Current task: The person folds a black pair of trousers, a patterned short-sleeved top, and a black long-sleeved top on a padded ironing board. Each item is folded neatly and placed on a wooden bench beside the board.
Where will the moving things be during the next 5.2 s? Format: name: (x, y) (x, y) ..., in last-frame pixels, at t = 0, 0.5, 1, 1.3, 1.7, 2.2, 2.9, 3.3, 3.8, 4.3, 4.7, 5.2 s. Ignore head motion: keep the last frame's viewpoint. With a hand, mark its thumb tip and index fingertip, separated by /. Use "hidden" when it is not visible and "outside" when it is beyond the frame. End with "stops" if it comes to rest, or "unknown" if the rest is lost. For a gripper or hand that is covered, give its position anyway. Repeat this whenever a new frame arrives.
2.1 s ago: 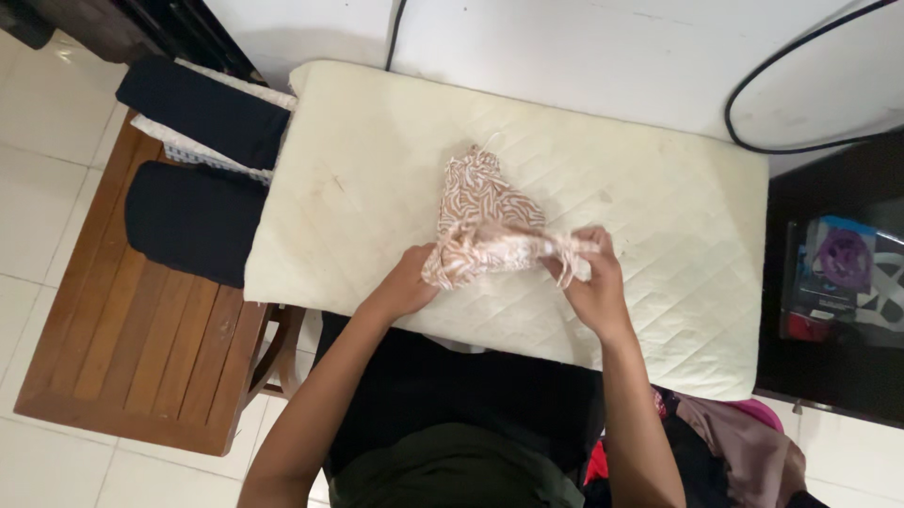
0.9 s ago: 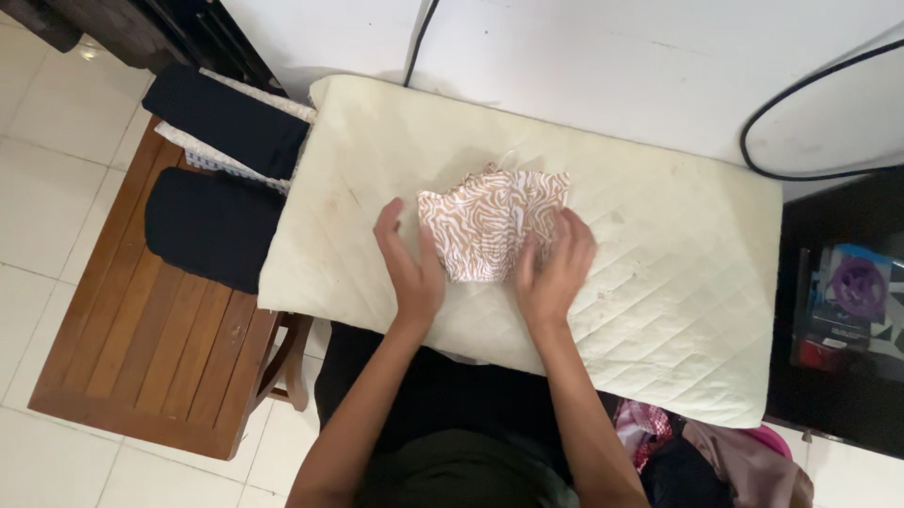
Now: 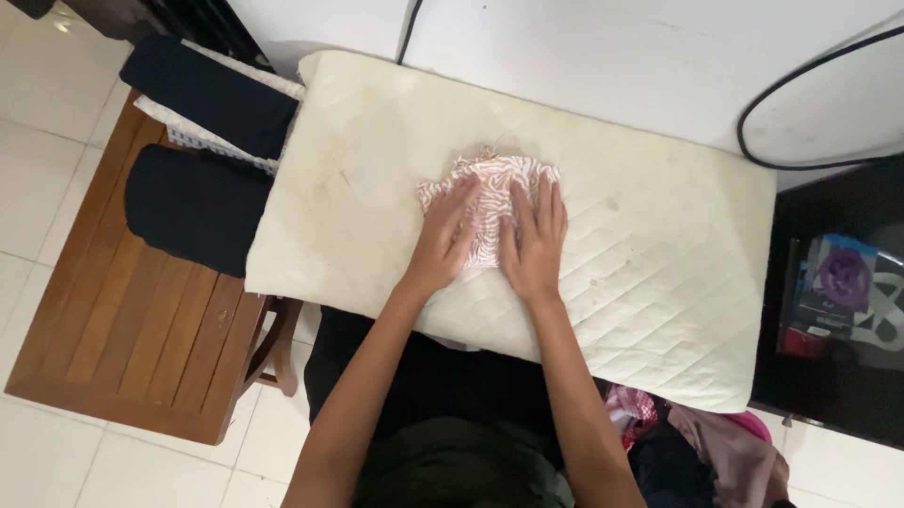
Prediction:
beige and white patterned top: (492, 206) (491, 209) (495, 220) (487, 243) (426, 261) (272, 236) (211, 112) (232, 120) (227, 118) (225, 105) stops
left hand: (479, 220)/(478, 181) (474, 219)/(442, 193) (469, 220)/(447, 192) (454, 230)/(444, 207) (394, 253)/(374, 232) (243, 245)/(257, 234) (178, 130)/(192, 128) (197, 137)/(210, 137) (204, 139)/(216, 146) (356, 244)/(351, 231) (511, 333)/(513, 319) (654, 435)/(655, 429)
right hand: (505, 219)/(515, 185) (507, 229)/(536, 204) (518, 238)/(541, 221) (507, 256)/(509, 235) (457, 268)/(452, 238) (317, 225)/(308, 195) (241, 86)/(230, 49) (263, 95)/(253, 64) (271, 91)/(273, 67) (420, 239)/(422, 208) (564, 358)/(570, 334) (693, 457)/(701, 446)

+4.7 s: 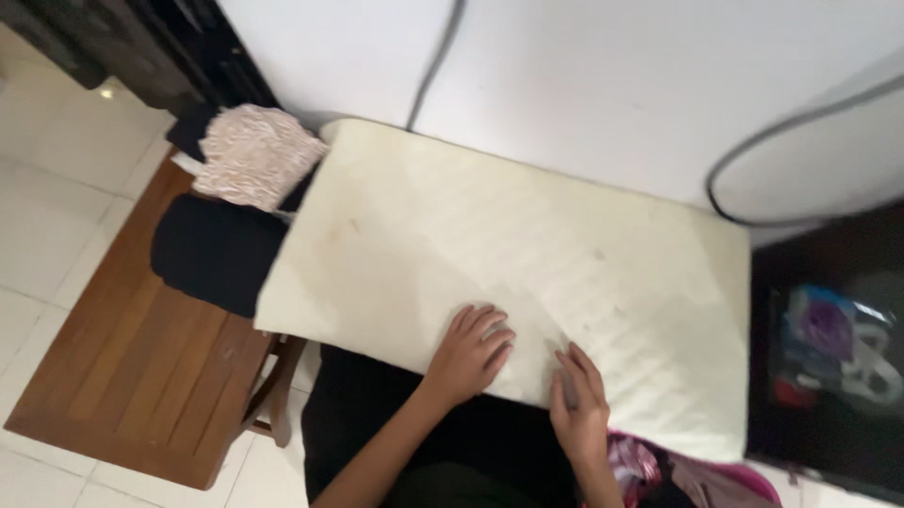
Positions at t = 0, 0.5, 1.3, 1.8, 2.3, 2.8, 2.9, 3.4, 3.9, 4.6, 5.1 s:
black long-sleeved top: hidden outside outside outside (683, 467) (578, 414) (560, 403) (492, 268) (490, 262) (462, 251) (465, 300)
left hand: (508, 351)/(509, 338) (649, 445)/(650, 438) (631, 457)/(629, 449) (646, 500)/(654, 459) (606, 486)/(605, 438) (473, 382)/(455, 360) (462, 350)/(446, 328) (371, 220)/(356, 204) (409, 267)/(387, 249) (335, 233)/(334, 235) (361, 315)/(350, 316)
right hand: (559, 375)/(563, 351) (694, 477)/(700, 464) outside outside/(691, 505) (759, 433)/(711, 406) (727, 307)/(676, 292) (715, 282)/(670, 269) (547, 278)/(548, 258) (480, 345)/(487, 331) (627, 326)/(624, 314) (598, 372)/(593, 359)

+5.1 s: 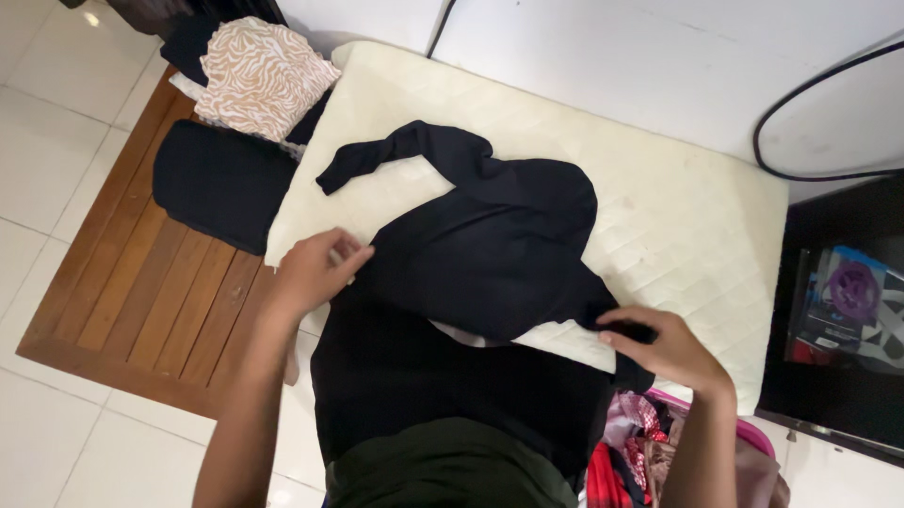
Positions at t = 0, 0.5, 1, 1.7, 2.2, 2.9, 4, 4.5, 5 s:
black long-sleeved top: (480, 247) (500, 245) (496, 254) (497, 264) (513, 160) (507, 179) (488, 234) stops
left hand: (369, 254)/(357, 255) (479, 199)/(485, 166) (395, 136)/(395, 128) (323, 206)/(320, 178) (401, 134)/(384, 90) (417, 244)/(406, 240) (351, 251)/(346, 249) (456, 116)/(449, 101) (440, 113)/(431, 102)
right hand: (611, 332)/(606, 319) (575, 294)/(595, 282) (651, 281)/(663, 275) (647, 254)/(657, 234) (634, 169)/(652, 137) (588, 265)/(602, 254) (575, 350)/(574, 353) (601, 154)/(612, 147) (618, 159)/(621, 149)

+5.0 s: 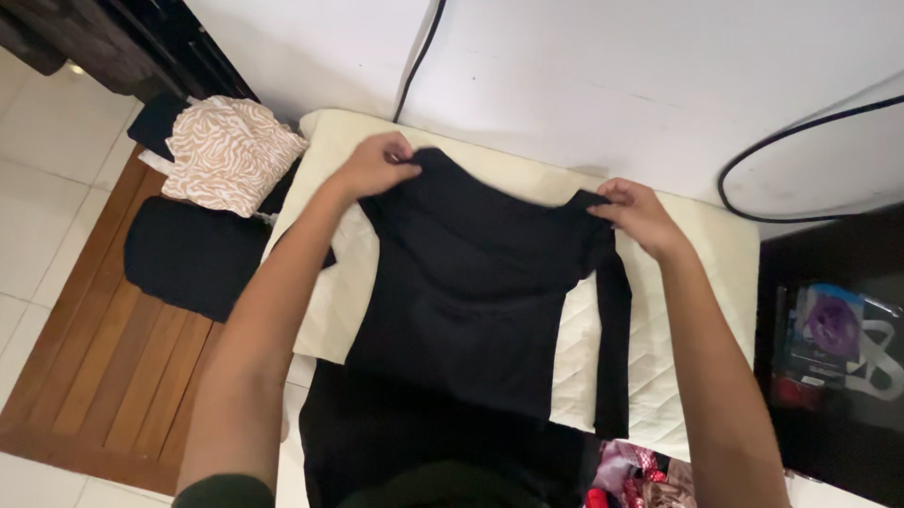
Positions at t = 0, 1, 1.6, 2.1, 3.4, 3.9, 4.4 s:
left hand: (416, 171)/(407, 160) (363, 208)/(330, 175) (255, 199)/(242, 180) (285, 243)/(244, 236) (256, 266)/(246, 235) (200, 250)/(197, 245) (214, 312)/(204, 308)
right hand: (594, 210)/(596, 201) (603, 274)/(623, 256) (736, 231)/(749, 223) (571, 298)/(618, 271) (430, 348)/(442, 310) stops

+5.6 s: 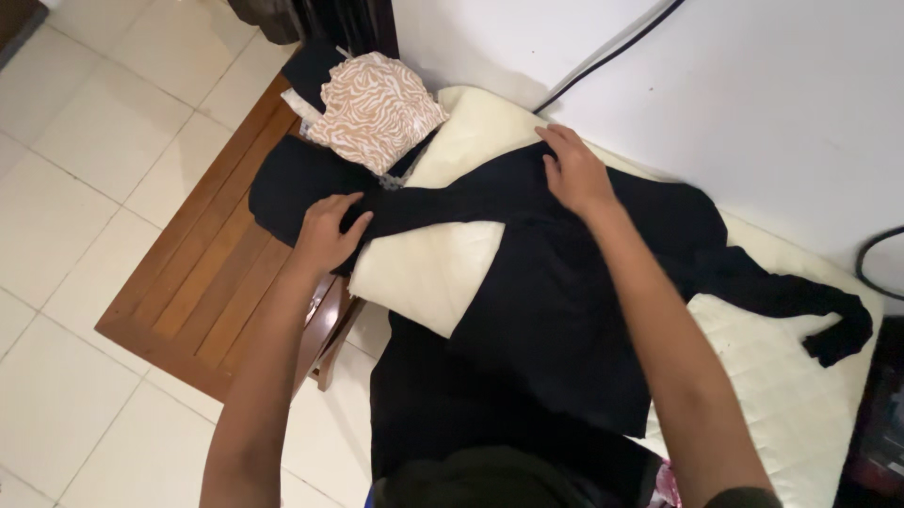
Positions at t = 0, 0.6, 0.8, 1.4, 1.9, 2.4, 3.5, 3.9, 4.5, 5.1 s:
black long-sleeved top: (576, 282) (573, 267) (571, 266) (568, 269) (584, 259) (588, 263) (584, 287) (583, 283) (585, 287) (582, 296)
left hand: (366, 214)/(359, 195) (349, 198)/(334, 196) (345, 179)/(318, 187) (297, 218)/(279, 213) (290, 170)/(274, 172) (414, 269)/(408, 259) (495, 380)/(489, 374) (459, 395)/(473, 380) (460, 413)/(468, 403) (490, 406)/(475, 379)
right hand: (547, 158)/(541, 128) (555, 126)/(559, 121) (553, 128)/(556, 125) (535, 155)/(548, 138) (478, 208)/(504, 171) (486, 193)/(493, 195) (563, 158)/(551, 162) (576, 148)/(563, 152) (570, 147)/(560, 141) (566, 211)/(590, 190)

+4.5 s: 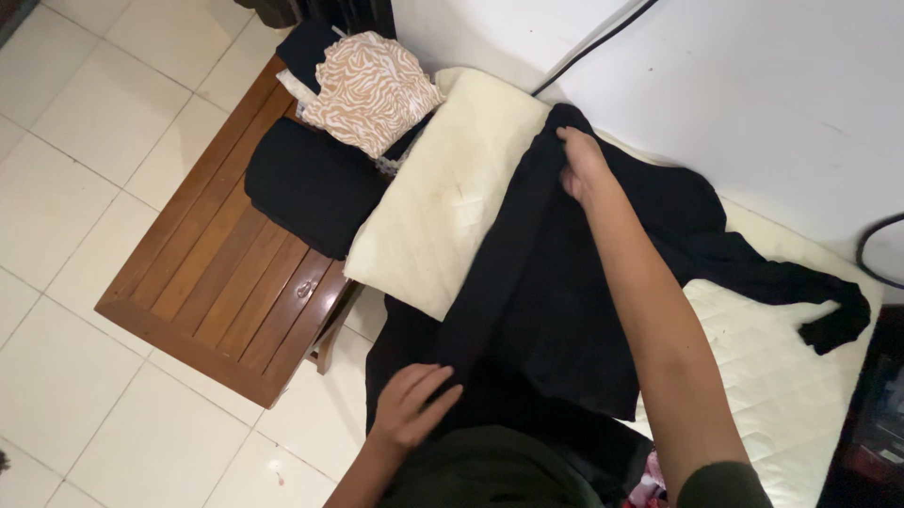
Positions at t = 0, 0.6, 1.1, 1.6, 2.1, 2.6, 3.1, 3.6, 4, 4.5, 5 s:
black long-sleeved top: (572, 268) (568, 277) (575, 264) (575, 271) (577, 270) (584, 271) (592, 267) (604, 274) (567, 272) (567, 276) (574, 280)
left hand: (447, 394)/(453, 384) (477, 387)/(461, 361) (468, 356)/(460, 357) (465, 365)/(465, 349) (447, 340)/(447, 335) (455, 318)/(447, 314) (477, 261)/(471, 257) (459, 319)/(439, 317) (466, 351)/(450, 324) (460, 364)/(440, 354) (457, 383)/(446, 373)
right hand: (558, 128)/(549, 122) (554, 193)/(578, 171) (485, 368)/(485, 365) (480, 366)/(478, 371) (467, 376)/(473, 373) (498, 342)/(500, 332) (487, 309)/(527, 274) (531, 263)/(546, 246) (553, 150)/(531, 129) (576, 134)/(567, 133) (608, 133)/(600, 130)

